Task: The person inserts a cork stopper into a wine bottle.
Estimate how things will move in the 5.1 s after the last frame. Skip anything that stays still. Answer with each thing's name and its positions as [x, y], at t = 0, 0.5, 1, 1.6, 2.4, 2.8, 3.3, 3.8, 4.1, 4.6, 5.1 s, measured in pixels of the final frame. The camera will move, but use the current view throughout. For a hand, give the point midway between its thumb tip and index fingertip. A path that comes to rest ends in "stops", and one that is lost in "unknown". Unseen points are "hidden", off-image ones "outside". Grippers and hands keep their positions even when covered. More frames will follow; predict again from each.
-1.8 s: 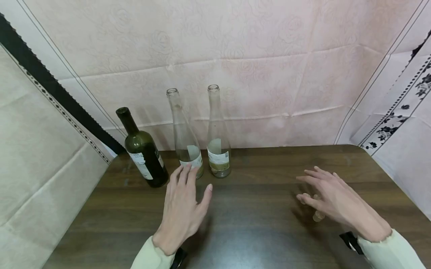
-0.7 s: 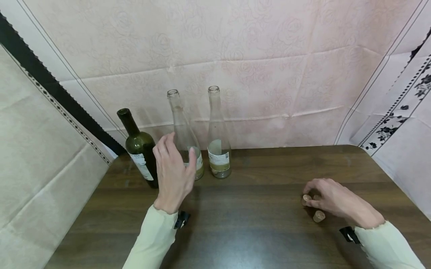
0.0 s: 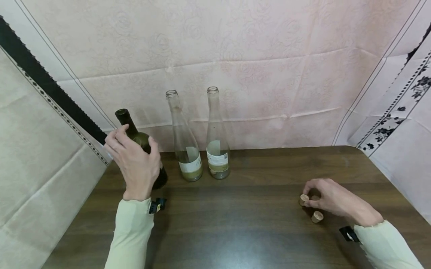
dark green wine bottle: [143, 149] [142, 147] [142, 148] [142, 152] [146, 162] [149, 167] [153, 171] [164, 174] [169, 176] [185, 177] [202, 179]
tan cork stopper: [304, 200] [301, 195] [300, 190] [298, 183] [294, 173] [294, 169] [293, 165] [286, 161] [282, 159] [277, 156] [272, 151]
left hand: [137, 132] [136, 132] [136, 135] [139, 140] [143, 152] [145, 155] [151, 158] [158, 159] [163, 159] [184, 162] [202, 162]
right hand: [302, 202] [300, 196] [299, 192] [296, 184] [293, 174] [293, 171] [292, 166] [286, 163] [283, 161] [277, 157] [274, 153]

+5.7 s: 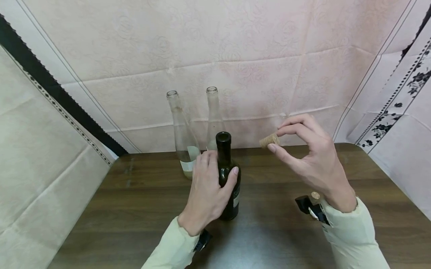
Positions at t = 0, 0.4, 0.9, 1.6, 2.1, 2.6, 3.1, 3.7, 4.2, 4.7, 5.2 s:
dark green wine bottle: [227, 174] [237, 175] [250, 178] [252, 180] [252, 180] [252, 180] [253, 179] [248, 179] [231, 178] [214, 178] [197, 178]
tan cork stopper: [269, 140] [263, 137] [254, 135] [252, 136] [251, 136] [251, 138] [251, 138] [248, 136] [228, 135] [206, 135] [186, 135]
left hand: [228, 163] [239, 165] [252, 169] [254, 170] [255, 171] [255, 171] [255, 170] [250, 169] [234, 169] [215, 167] [199, 166]
right hand: [272, 143] [267, 138] [258, 134] [251, 130] [249, 129] [249, 134] [249, 134] [267, 128] [283, 137] [292, 146] [299, 159]

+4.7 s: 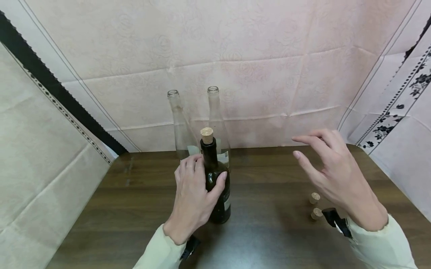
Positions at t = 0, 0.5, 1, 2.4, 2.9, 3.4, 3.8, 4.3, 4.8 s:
dark green wine bottle: [214, 179] [196, 178] [182, 176] [154, 164] [150, 158] [149, 151] stops
tan cork stopper: [207, 135] [187, 135] [169, 134] [134, 122] [129, 116] [127, 110] stops
tan cork stopper: [314, 198] [314, 198] [314, 198] [313, 198] [313, 197] [312, 196] [311, 195] [313, 192] [311, 188]
left hand: [216, 168] [199, 166] [185, 165] [153, 153] [148, 144] [144, 137] [137, 131] [165, 130] [179, 126]
right hand: [293, 147] [300, 160] [306, 180] [320, 200] [318, 199] [311, 196] [310, 195] [311, 192] [308, 188]

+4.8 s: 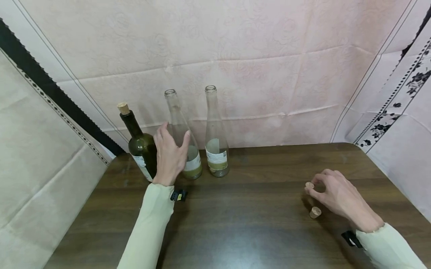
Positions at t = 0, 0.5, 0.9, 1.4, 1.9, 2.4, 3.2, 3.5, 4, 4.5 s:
clear glass bottle: [182, 137] [183, 138] [184, 141] [184, 147] [187, 154] [191, 160] [198, 172] [205, 177] [219, 185] [233, 191]
tan cork stopper: [309, 187] [308, 184] [307, 180] [306, 174] [304, 170] [302, 164] [294, 154] [288, 151] [282, 144] [275, 141]
left hand: [177, 126] [184, 132] [185, 136] [185, 143] [188, 150] [192, 156] [201, 169] [208, 174] [223, 182] [237, 188]
right hand: [307, 187] [306, 185] [305, 183] [304, 178] [304, 173] [302, 167] [293, 157] [288, 154] [283, 146] [280, 141]

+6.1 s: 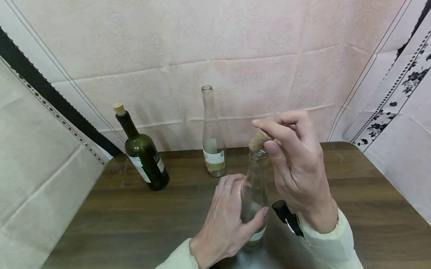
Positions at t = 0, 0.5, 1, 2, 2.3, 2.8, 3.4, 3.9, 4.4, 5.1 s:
clear glass bottle: [255, 198] [254, 198] [254, 197] [242, 193] [233, 189] [216, 182] [198, 173] [187, 165] [184, 156] [181, 145]
tan cork stopper: [259, 140] [258, 145] [258, 146] [243, 137] [231, 133] [207, 128] [185, 120] [172, 113] [169, 104] [165, 95]
left hand: [258, 196] [257, 197] [257, 198] [246, 191] [237, 188] [220, 181] [202, 173] [191, 164] [187, 154] [182, 142]
right hand: [261, 133] [253, 139] [262, 137] [272, 142] [281, 147] [286, 156] [291, 172] [297, 191] [308, 210] [313, 216]

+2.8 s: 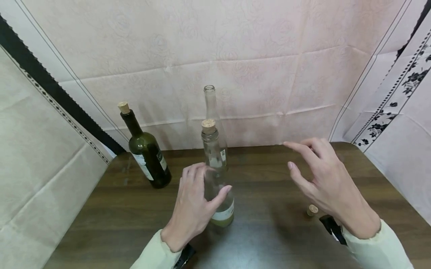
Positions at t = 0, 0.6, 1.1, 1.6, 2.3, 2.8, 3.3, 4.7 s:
clear glass bottle: [218, 179] [200, 171] [190, 163] [187, 154] [183, 143] [181, 139] stops
clear glass bottle: [213, 114] [213, 114] [213, 114] [213, 114] [213, 114] [213, 114] [213, 114] [215, 136]
tan cork stopper: [209, 126] [187, 119] [175, 112] [172, 104] [169, 95] [167, 90] stops
tan cork stopper: [312, 211] [312, 211] [312, 211] [312, 211] [312, 211] [311, 210] [311, 210] [306, 200]
left hand: [221, 179] [204, 170] [193, 162] [189, 152] [185, 141] [181, 133] [179, 128] [213, 131]
right hand: [286, 154] [291, 170] [297, 189] [308, 208] [313, 214] [311, 214] [312, 214] [304, 204]

